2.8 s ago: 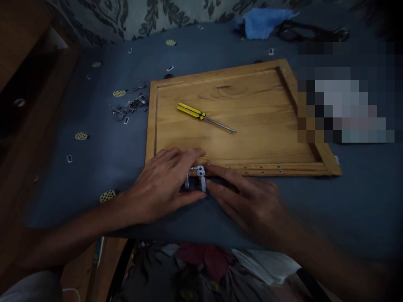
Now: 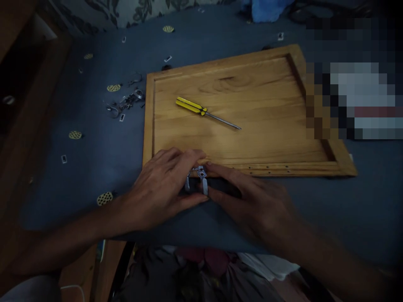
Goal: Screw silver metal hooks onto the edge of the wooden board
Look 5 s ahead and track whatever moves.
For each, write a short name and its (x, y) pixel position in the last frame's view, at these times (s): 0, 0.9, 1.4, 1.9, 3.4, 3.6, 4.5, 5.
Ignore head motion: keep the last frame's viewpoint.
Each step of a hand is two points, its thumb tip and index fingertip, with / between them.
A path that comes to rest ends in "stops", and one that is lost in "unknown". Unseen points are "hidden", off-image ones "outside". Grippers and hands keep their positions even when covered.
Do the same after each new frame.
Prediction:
left hand: (204, 192)/(207, 162) (177, 154)/(177, 133) (150, 127)/(150, 116) (123, 103)/(120, 97) (112, 116)/(108, 108) (110, 114)/(106, 105) unknown
right hand: (215, 194)/(199, 189) (220, 191)/(201, 187) (219, 191)/(201, 188) (219, 188)/(199, 185) (227, 187)/(204, 185) (228, 187)/(203, 186) (227, 188)/(201, 186) (222, 191)/(202, 189)

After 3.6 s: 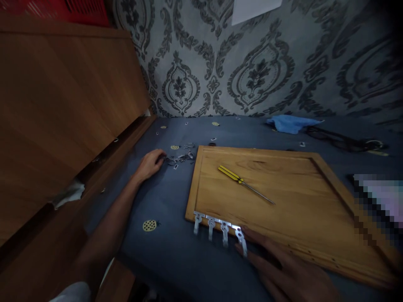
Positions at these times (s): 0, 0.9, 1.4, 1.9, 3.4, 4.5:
right hand: (267, 265)/(238, 252) (266, 262)/(237, 250) (261, 261)/(240, 252) (259, 258)/(239, 252) (251, 255)/(238, 252) (255, 255)/(236, 250)

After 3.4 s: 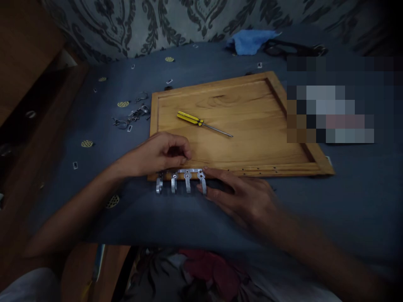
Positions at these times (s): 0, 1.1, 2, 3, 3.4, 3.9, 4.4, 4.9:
small metal screw: (188, 159) (192, 163) (190, 162) (202, 170) (203, 170) (202, 171) stops
left hand: (187, 163)/(189, 161) (193, 167)/(194, 161) (195, 167)/(197, 156) (203, 173)/(216, 161) (206, 173)/(215, 159) (205, 173)/(215, 158) (218, 208)/(216, 161) (209, 197)/(209, 156)

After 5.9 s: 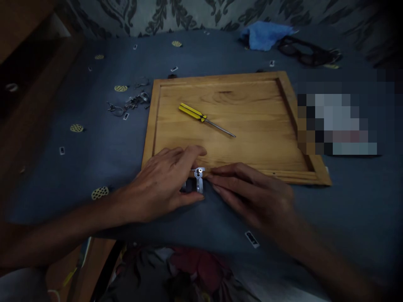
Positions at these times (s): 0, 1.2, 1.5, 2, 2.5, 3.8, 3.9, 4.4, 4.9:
yellow and black screwdriver: (205, 120) (205, 120) (205, 120) (205, 120) hidden (254, 137) (254, 138) (250, 139) (231, 144)
right hand: (219, 185)/(205, 182) (215, 166)/(207, 168) (236, 146)/(229, 146) (212, 128)/(216, 119) unknown

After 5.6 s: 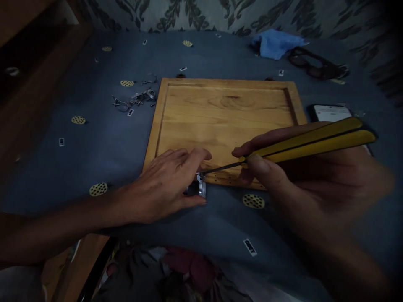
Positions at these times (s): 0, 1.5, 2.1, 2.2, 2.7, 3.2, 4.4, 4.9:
yellow and black screwdriver: (268, 154) (271, 146) (260, 151) (259, 154) (258, 154) (257, 152) (243, 152) (259, 151)
right hand: (235, 154)/(248, 148) (239, 146)/(245, 143) (226, 154)/(235, 161) (219, 157)/(232, 161) (228, 162)/(233, 166) (234, 157)/(232, 153) (209, 160)/(234, 162) (227, 150)/(246, 156)

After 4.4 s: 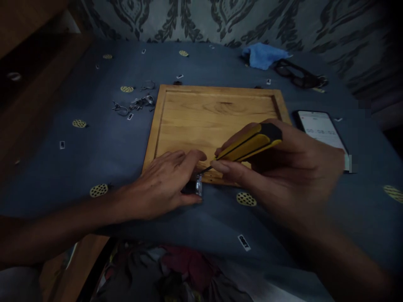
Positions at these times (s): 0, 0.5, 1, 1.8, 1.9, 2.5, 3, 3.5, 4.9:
yellow and black screwdriver: (234, 152) (247, 151) (248, 162) (241, 159) (239, 154) (237, 153) (237, 145) (242, 152) (243, 155)
left hand: (199, 195)/(203, 167) (199, 195)/(205, 165) (199, 196)/(205, 164) (198, 196)/(204, 165) (199, 196)/(204, 166) (199, 196)/(204, 166) (198, 196)/(204, 165) (198, 196)/(205, 164) (199, 198)/(206, 157)
right hand: (205, 159)/(227, 161) (221, 151)/(237, 156) (216, 165)/(237, 166) (215, 167)/(231, 169) (209, 163)/(229, 160) (216, 156)/(224, 144) (215, 144)/(234, 152) (221, 146)/(239, 156) (224, 152)/(237, 161)

